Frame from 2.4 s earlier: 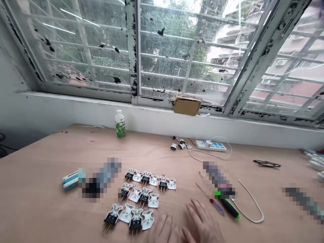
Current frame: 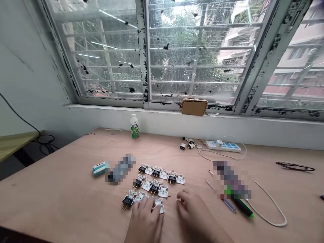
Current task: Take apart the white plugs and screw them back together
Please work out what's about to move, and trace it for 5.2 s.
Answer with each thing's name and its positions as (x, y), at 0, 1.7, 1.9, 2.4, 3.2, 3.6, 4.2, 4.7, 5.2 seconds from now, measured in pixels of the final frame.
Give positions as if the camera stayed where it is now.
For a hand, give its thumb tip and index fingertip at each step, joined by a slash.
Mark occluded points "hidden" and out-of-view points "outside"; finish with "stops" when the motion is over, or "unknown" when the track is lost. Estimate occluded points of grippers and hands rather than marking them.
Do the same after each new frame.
black and white two-pin plug body: hidden (158, 223) (160, 225) (149, 225) (167, 192) (176, 187) (179, 186) (178, 187) (180, 189)
white plug cover: (159, 206) (172, 218) (174, 217) stops
left hand: (158, 213)/(160, 214) (158, 233)/(161, 228) (161, 229)/(165, 216) (157, 222)/(148, 205) (177, 194)/(174, 185) (185, 187)/(187, 188) (187, 186)/(185, 182) (187, 185)/(184, 184) (184, 184)/(185, 181)
right hand: (181, 201)/(178, 206) (178, 217)/(178, 221) (175, 209)/(176, 209) (179, 193)/(177, 192) (180, 183)/(181, 186) (183, 184)/(185, 187) (184, 179)/(181, 181) (183, 183)/(182, 183) (184, 185)/(183, 182)

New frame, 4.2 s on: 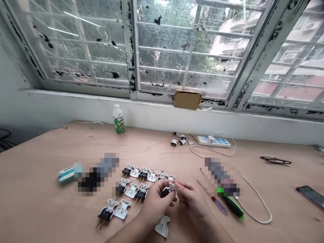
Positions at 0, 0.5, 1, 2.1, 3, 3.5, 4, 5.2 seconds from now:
black and white two-pin plug body: (169, 191) (167, 191) (171, 195) (162, 186) (164, 195) (168, 202) (174, 196) (175, 204)
white plug cover: (163, 226) (163, 226) (163, 226) (176, 199) (177, 202) (184, 208) (186, 210) (175, 198)
left hand: (178, 191)/(176, 185) (178, 190)/(175, 188) (175, 189)/(176, 184) (165, 175)/(166, 178) (165, 182)/(168, 185) (169, 187)/(172, 189) (173, 186)/(172, 184) (174, 199)/(172, 192)
right hand: (175, 184)/(171, 185) (174, 187)/(172, 186) (175, 191)/(174, 185) (178, 202)/(181, 201) (178, 210)/(171, 204) (185, 215)/(184, 205) (187, 213)/(185, 208) (175, 198)/(177, 197)

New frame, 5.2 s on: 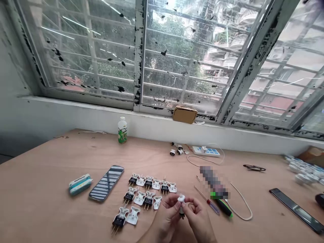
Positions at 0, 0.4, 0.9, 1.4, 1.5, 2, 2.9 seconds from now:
black and white two-pin plug body: (181, 207) (180, 208) (175, 200) (176, 197) (178, 198) (180, 199) (181, 201)
white plug cover: (181, 202) (180, 203) (176, 197) (175, 194) (178, 196) (180, 196) (181, 198)
left hand: (181, 203)/(178, 197) (181, 204)/(179, 195) (176, 193)/(175, 188) (175, 192)/(174, 187) (177, 193)/(175, 188) (181, 195)/(177, 190) (181, 196)/(178, 192)
right hand: (181, 202)/(181, 203) (184, 202)/(182, 201) (188, 202)/(187, 192) (185, 189)/(184, 188) (185, 191)/(184, 190) (183, 198)/(181, 201) (182, 200)/(182, 202)

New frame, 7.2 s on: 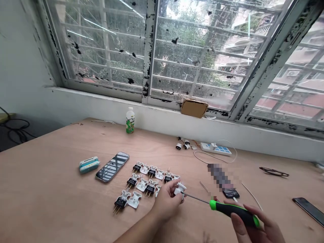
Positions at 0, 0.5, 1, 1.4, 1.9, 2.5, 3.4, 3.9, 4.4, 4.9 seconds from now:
green and black screwdriver: hidden hidden (222, 210) (218, 206) (214, 201) (216, 206) (220, 200) (221, 204) (222, 207) (220, 208)
left hand: (186, 194)/(181, 179) (186, 196)/(182, 180) (188, 199)/(183, 183) (188, 198)/(181, 183) (189, 200)/(182, 184) (189, 200)/(183, 184) (190, 201)/(183, 185) (191, 202)/(184, 186) (190, 200)/(184, 185) (187, 202)/(183, 185)

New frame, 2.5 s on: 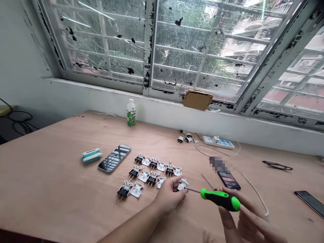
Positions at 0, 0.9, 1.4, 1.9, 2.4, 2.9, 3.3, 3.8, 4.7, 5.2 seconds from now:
green and black screwdriver: (219, 198) (223, 193) (224, 197) (225, 200) (223, 201) (225, 203) (226, 203) (223, 204) (228, 200) (225, 202)
right hand: (221, 206)/(231, 202) (227, 205)/(235, 196) (228, 205)/(240, 198) (231, 210)/(243, 203) (232, 214)/(242, 205) (229, 212)/(239, 204) (231, 213)/(238, 204) (228, 216)/(241, 212) (234, 213)/(246, 204) (230, 211)/(234, 203)

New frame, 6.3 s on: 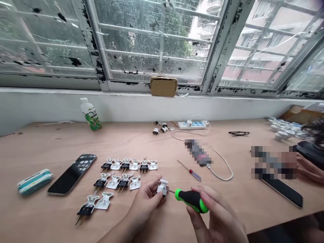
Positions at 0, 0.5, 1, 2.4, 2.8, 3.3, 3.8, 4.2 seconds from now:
black and white two-pin plug body: (163, 189) (162, 188) (159, 185) (163, 185) (175, 167) (169, 148) (166, 149) (166, 149)
white plug cover: (163, 187) (162, 186) (158, 183) (163, 184) (176, 165) (169, 146) (165, 147) (165, 147)
green and black screwdriver: (190, 198) (195, 195) (186, 197) (225, 185) (214, 178) (210, 180) (208, 182) (206, 183)
left hand: (166, 191)/(163, 176) (165, 189)/(163, 175) (162, 190)/(160, 172) (167, 190)/(165, 178) (177, 168)/(178, 162) (173, 146)/(170, 144) (145, 163)/(148, 163) (135, 183)/(135, 186)
right hand: (196, 204)/(201, 195) (194, 201)/(208, 191) (187, 205)/(188, 189) (228, 190)/(238, 193) (213, 183)/(217, 180) (208, 184)/(208, 176) unknown

